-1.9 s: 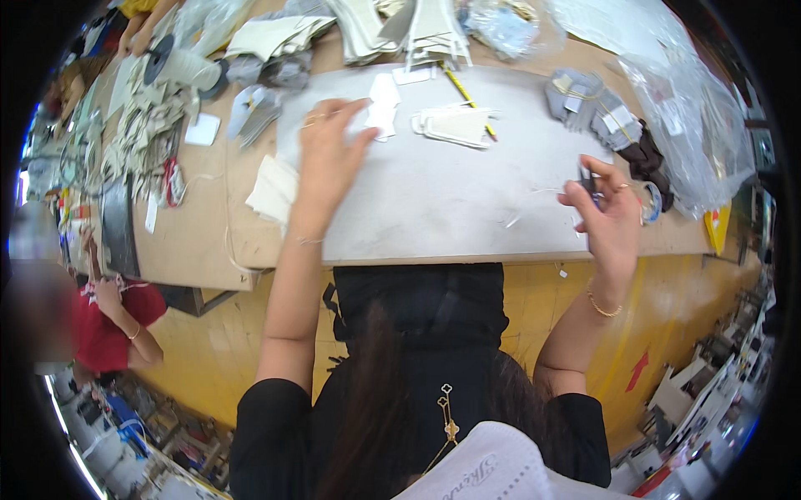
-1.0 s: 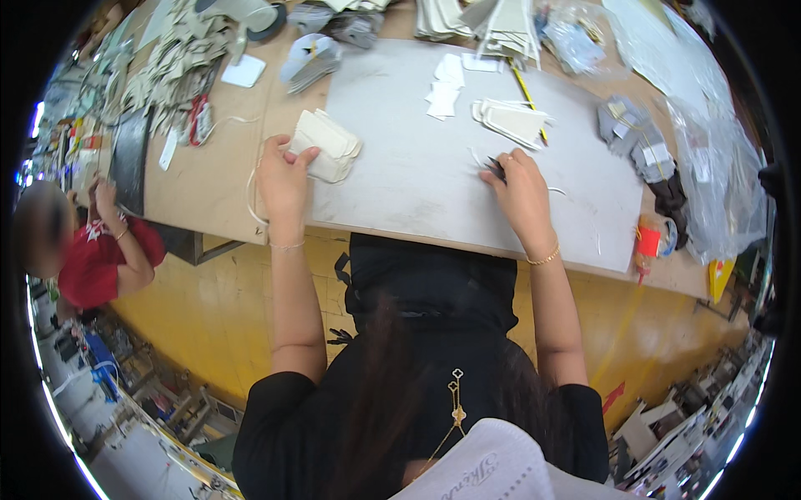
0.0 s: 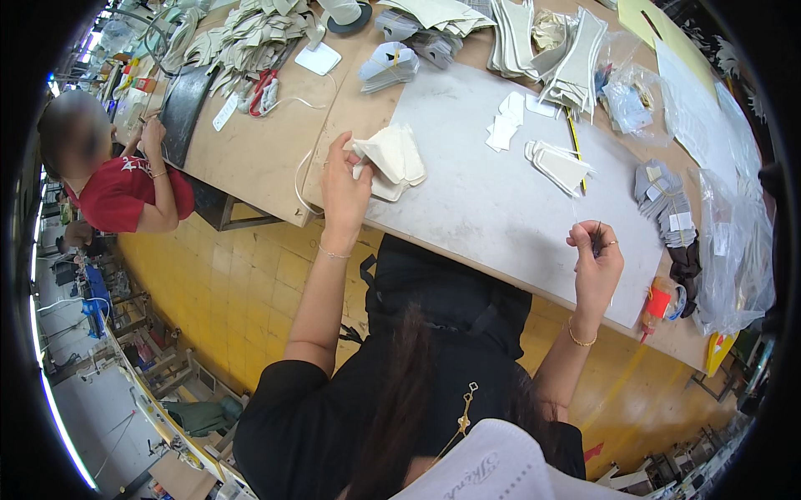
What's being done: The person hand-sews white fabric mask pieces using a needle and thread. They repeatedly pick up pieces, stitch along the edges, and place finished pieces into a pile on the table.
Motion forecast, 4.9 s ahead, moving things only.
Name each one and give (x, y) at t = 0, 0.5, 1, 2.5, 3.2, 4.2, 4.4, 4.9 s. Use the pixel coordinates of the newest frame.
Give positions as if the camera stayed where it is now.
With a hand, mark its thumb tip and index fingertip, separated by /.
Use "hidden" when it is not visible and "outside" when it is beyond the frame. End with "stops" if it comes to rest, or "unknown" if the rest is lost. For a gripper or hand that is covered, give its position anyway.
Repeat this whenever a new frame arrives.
black thread snips: (596, 242) (597, 253) (519, 231) (505, 245) (549, 242) (519, 255) (544, 248) (552, 231)
cream fabric piece: (386, 152) (403, 178) (492, 212) (487, 217) (498, 230) (504, 228) (496, 240) (496, 246)
short white tape strip: (532, 205) (518, 202) (504, 200) (491, 207) (524, 223) (514, 231) (524, 228) (523, 222)
left hand: (368, 165)/(356, 141) (391, 164)/(392, 139) (472, 219)/(478, 203) (466, 221)/(486, 197) (470, 236)/(485, 219) (488, 239)/(511, 226) (493, 235)/(506, 219) (490, 235)/(501, 218)
right hand: (576, 223)/(577, 227) (580, 232)/(579, 234) (518, 225)/(520, 216) (517, 246)/(508, 221) (533, 237)/(538, 222) (526, 254)/(522, 236) (537, 247)/(541, 236) (540, 224)/(548, 224)

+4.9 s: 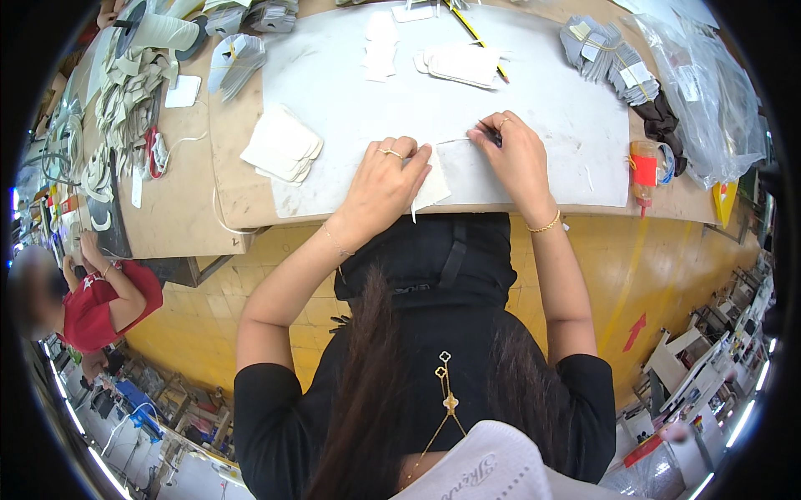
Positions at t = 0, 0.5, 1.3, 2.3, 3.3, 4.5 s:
black thread snips: (492, 136) (479, 140) (458, 152) (501, 173) (497, 168) (491, 188)
short white tape strip: (456, 140) (449, 139) (436, 145) hidden hidden hidden
right hand: (475, 135)/(484, 131) (467, 141)/(468, 126) (446, 150)/(440, 131) (480, 164)/(478, 130) (486, 156)/(489, 152) (479, 177)/(478, 171)

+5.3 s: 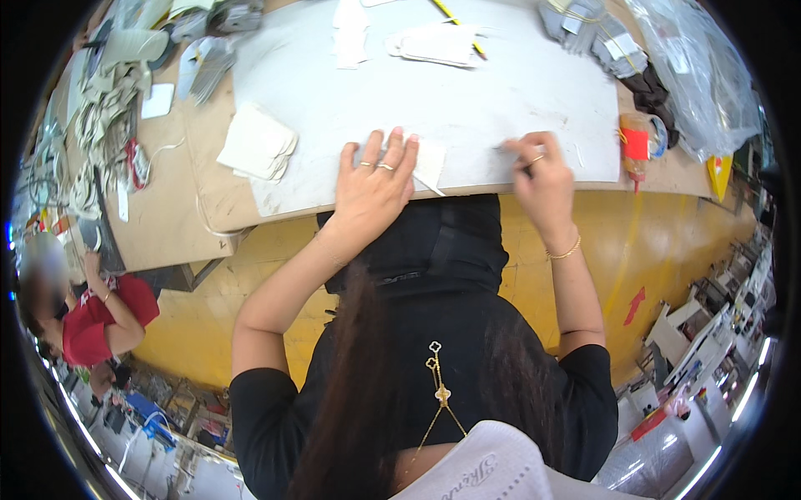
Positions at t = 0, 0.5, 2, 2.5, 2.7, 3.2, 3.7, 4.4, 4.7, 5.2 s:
black thread snips: (526, 169) hidden (476, 146) (474, 146) (473, 147) (469, 185) (472, 167) (526, 149) (518, 141) (493, 136)
cream fabric piece: (427, 165) (420, 164) (433, 171) (434, 173) (433, 174) (436, 175) (431, 166) (444, 94) (439, 41) (439, 41)
left hand: (400, 175)/(413, 139) (396, 171)/(403, 140) (415, 189)/(431, 157) (416, 188)/(438, 150) (418, 188)/(436, 149) (418, 186)/(437, 148) (408, 175)/(418, 149) (447, 99)/(422, 82) (269, 6)/(267, 0) (157, 32)/(163, 37)
right hand: (518, 162)/(512, 143) (573, 155)/(580, 162) (454, 154)/(469, 148) (453, 153)/(469, 147) (453, 153)/(469, 147) (470, 179)/(453, 150) (472, 166)/(446, 139) (518, 142)/(507, 120) (496, 134)/(504, 119) (477, 129)/(482, 124)

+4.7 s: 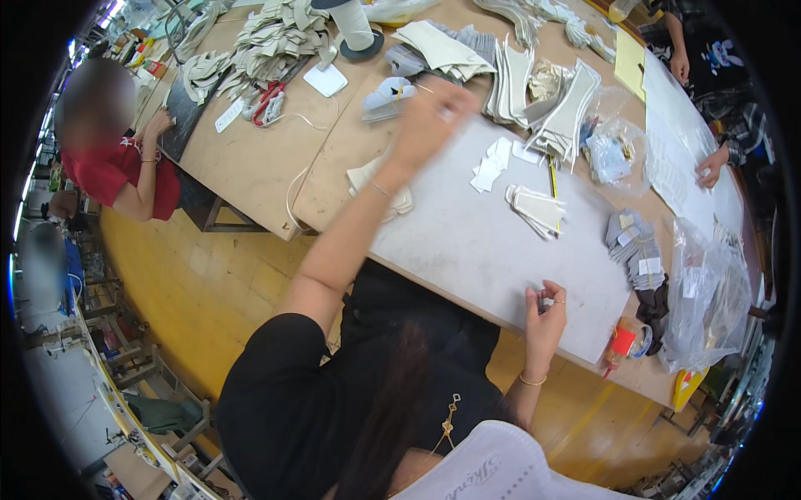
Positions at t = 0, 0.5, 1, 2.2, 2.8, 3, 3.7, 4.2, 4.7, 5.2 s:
black thread snips: (542, 302) (527, 291) (535, 289) (528, 292) (529, 291) (530, 291) (397, 129) (415, 174) (441, 230) (639, 497)
long white tape strip: hidden hidden hidden hidden hidden (350, 46) (349, 95) (375, 100) (394, 141) (608, 217)
left hand: (468, 107)/(467, 99) (363, 26)/(363, 34) (376, 51)/(377, 57) (358, 30)/(362, 34) (353, 37)/(354, 38) (352, 45)/(355, 45) (342, 109)/(349, 113) (384, 127)/(398, 131) (396, 152)/(414, 154) (421, 93)/(451, 106)
right hand: (530, 290)/(541, 283) (520, 280)/(524, 279) (525, 277)/(529, 275) (521, 282)/(525, 279) (522, 278)/(525, 278) (522, 277)/(526, 278) (363, 122)/(369, 126) (390, 139)/(399, 155) (411, 213)/(427, 231) outside

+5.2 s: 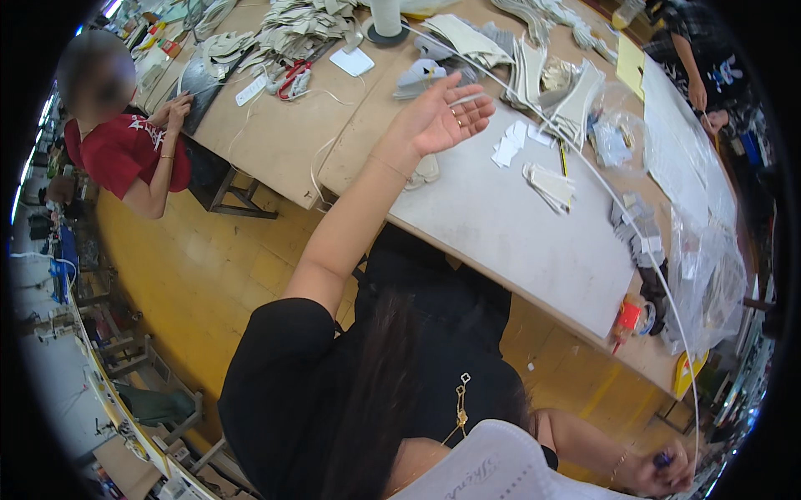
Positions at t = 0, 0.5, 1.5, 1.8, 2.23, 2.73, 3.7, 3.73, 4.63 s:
black thread snips: (662, 460) (644, 406) (568, 275) (603, 286) hidden hidden (438, 53) (426, 44) (466, 77)
long white tape strip: (613, 194) (553, 288) (533, 245) (586, 232) (490, 396) (396, 359) (419, 182) (417, 166) (443, 132)
left hand: (452, 73)/(477, 88) (450, 73)/(462, 85) (573, 398)/(561, 387) (553, 404)/(540, 387) (490, 353)/(518, 331) (390, 78)/(427, 84) (414, 133)/(429, 148) (412, 132)/(428, 147) (455, 155)/(461, 145)
right hand: (685, 486)/(683, 481) (641, 482)/(634, 477) (534, 220)/(522, 237) (593, 247)/(582, 259) outside outside (477, 83)/(459, 59) (451, 65)/(430, 48) (446, 71)/(447, 112)

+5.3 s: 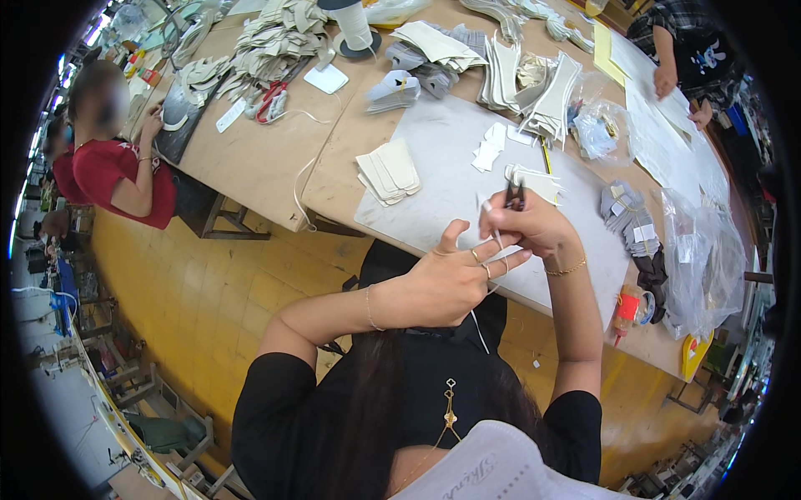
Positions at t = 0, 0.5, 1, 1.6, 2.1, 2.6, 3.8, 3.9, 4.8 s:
black thread snips: (514, 197) hidden hidden hidden (516, 229) (491, 208) (513, 244) (512, 242) (494, 262)
cream fabric piece: (398, 165) (398, 165) (400, 165) (436, 176) (486, 223) (480, 225) (489, 227) (489, 230) (500, 240)
long white tape strip: (497, 250) (622, 337) (624, 353) (626, 368) (495, 231) (500, 261) (496, 237) (495, 237) (499, 248)
left hand: (478, 285)/(482, 280) (545, 328)/(557, 310) (394, 159)/(391, 135) (423, 175)/(408, 188) (459, 234)/(466, 218) (461, 236)/(468, 219) (456, 239)/(483, 223) (457, 245)/(479, 227) (470, 257)/(485, 252)
right hand: (492, 213)/(491, 223) (701, 336)/(700, 328) unknown

